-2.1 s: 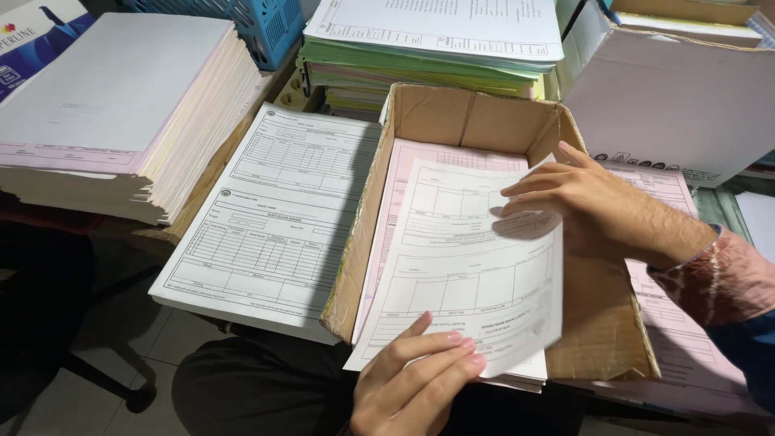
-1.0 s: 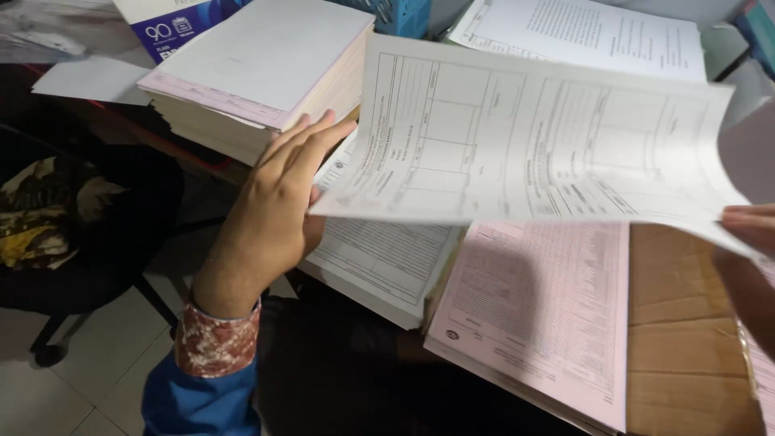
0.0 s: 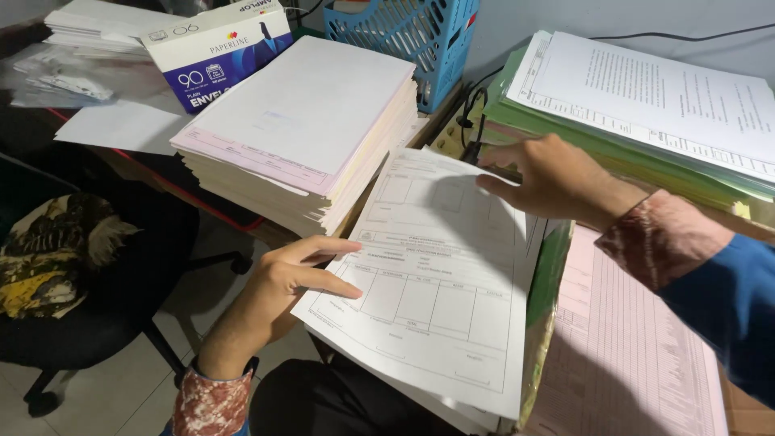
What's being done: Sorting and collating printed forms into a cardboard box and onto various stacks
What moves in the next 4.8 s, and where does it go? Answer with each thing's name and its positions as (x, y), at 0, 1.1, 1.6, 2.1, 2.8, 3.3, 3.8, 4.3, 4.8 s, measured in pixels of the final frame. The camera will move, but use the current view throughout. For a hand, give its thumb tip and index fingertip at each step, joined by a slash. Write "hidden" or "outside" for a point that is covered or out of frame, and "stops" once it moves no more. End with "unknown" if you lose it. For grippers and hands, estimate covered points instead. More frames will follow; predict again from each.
pink form with dense grid: (630, 351) (630, 351) (630, 351) (630, 351) outside outside outside outside outside
left hand: (348, 296)/(360, 299) (339, 363)/(349, 287) (335, 350)/(346, 291) outside outside outside outside outside outside
right hand: (480, 180)/(481, 168) (501, 205)/(495, 170) (499, 205)/(493, 176) (553, 191)/(549, 163) outside/(750, 362) outside outside outside outside

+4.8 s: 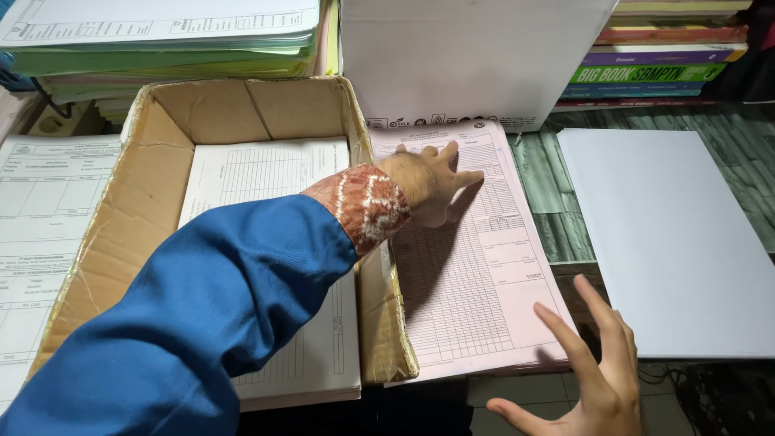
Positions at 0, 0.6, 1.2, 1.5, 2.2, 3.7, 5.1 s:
pink form with dense grid: (466, 254) (459, 239) (454, 232) (453, 249) stops
white form with long ruled table: (266, 179) (266, 179) (266, 179) (266, 179) (266, 179) (261, 277) (290, 276)
left hand: (438, 210)/(484, 178) (481, 338)/(491, 285) (506, 358)/(497, 307) (467, 424)/(448, 389) (223, 401)/(232, 385) outside/(226, 411) outside
right hand: (489, 396)/(539, 306) (517, 356)/(555, 299) (509, 345)/(501, 319) (485, 346)/(476, 341) (465, 326)/(462, 303) (276, 397)/(250, 382) unknown

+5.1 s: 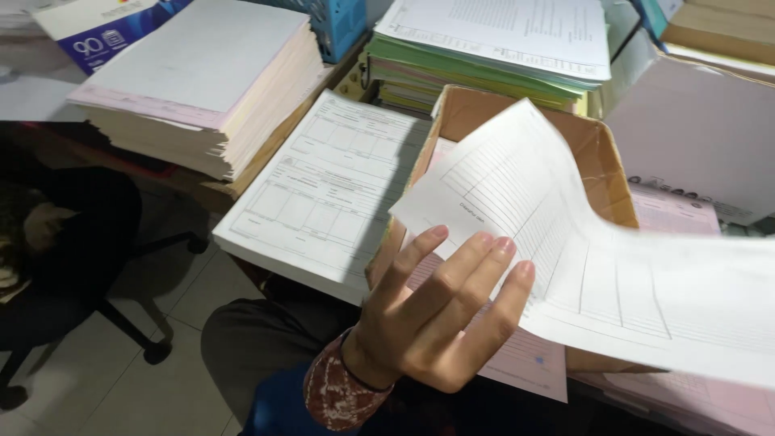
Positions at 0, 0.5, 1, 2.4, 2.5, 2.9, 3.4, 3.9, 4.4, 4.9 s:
white form with long ruled table: (569, 248) (413, 170) (334, 184) (347, 217) (337, 201) (333, 196) (342, 197) (340, 198) (336, 198) (316, 187)
left hand: (509, 273)/(521, 272) (310, 257)/(308, 253) (350, 303)/(349, 276) (278, 276)/(260, 248) (301, 281)/(308, 256) (331, 281)/(339, 247) (329, 262)/(349, 241) (325, 262)/(353, 239) (218, 220)/(224, 202) (328, 257)/(333, 241)

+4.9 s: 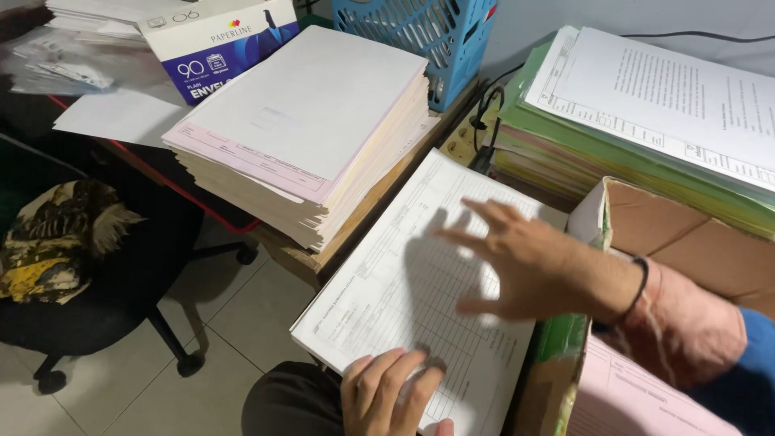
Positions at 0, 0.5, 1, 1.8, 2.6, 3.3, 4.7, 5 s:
white form with long ruled table: (424, 291) (428, 295) (447, 296) stops
pink form with blue mark: (642, 402) (642, 402) (642, 402) outside outside outside outside outside
right hand: (461, 309)/(437, 226) (460, 345)/(429, 266) outside/(698, 401) outside outside outside outside outside

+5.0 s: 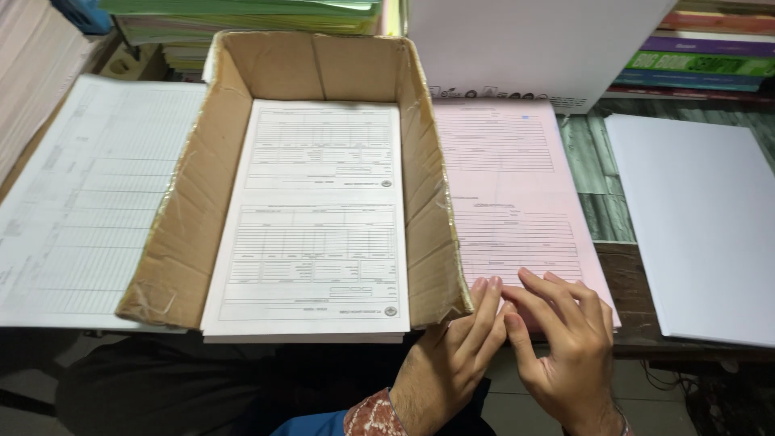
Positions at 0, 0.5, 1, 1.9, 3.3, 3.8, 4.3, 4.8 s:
pink form with blue mark: (509, 206) (447, 240) stops
white form with two round logos: (315, 208) (315, 208) (338, 200) (326, 199) (394, 228) (281, 162) (296, 173) (158, 222)
left hand: (484, 346)/(505, 302) (351, 353)/(327, 299) (274, 334)/(303, 306) (280, 320)/(278, 305) outside outside outside outside
right hand: (511, 310)/(505, 288) (515, 285)/(517, 285) (468, 315)/(474, 279) (377, 307)/(362, 254) (488, 192)/(488, 165) unknown

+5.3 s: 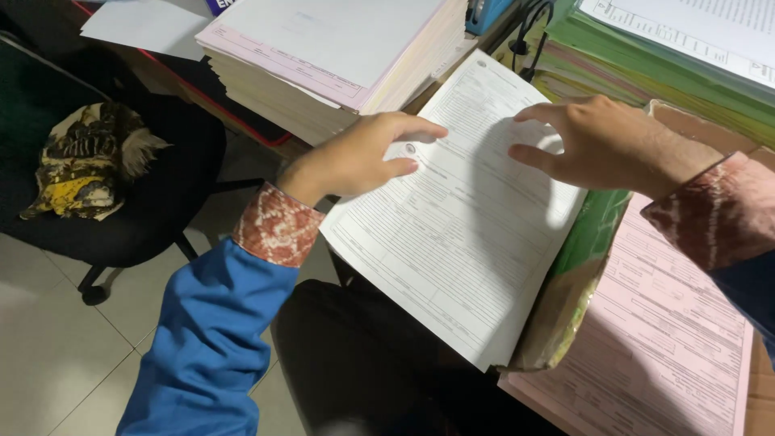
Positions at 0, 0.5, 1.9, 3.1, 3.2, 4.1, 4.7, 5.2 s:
white form with two round logos: (454, 206) (463, 203) (473, 206) (480, 200) stops
pink form with text sections: (660, 333) (660, 333) (660, 333) (660, 333) outside outside outside hidden
left hand: (414, 167)/(446, 130) (372, 312)/(401, 177) (367, 292)/(426, 163) outside outside outside outside outside
right hand: (514, 156)/(517, 120) (520, 161)/(533, 100) (534, 124)/(533, 99) outside outside outside outside unknown

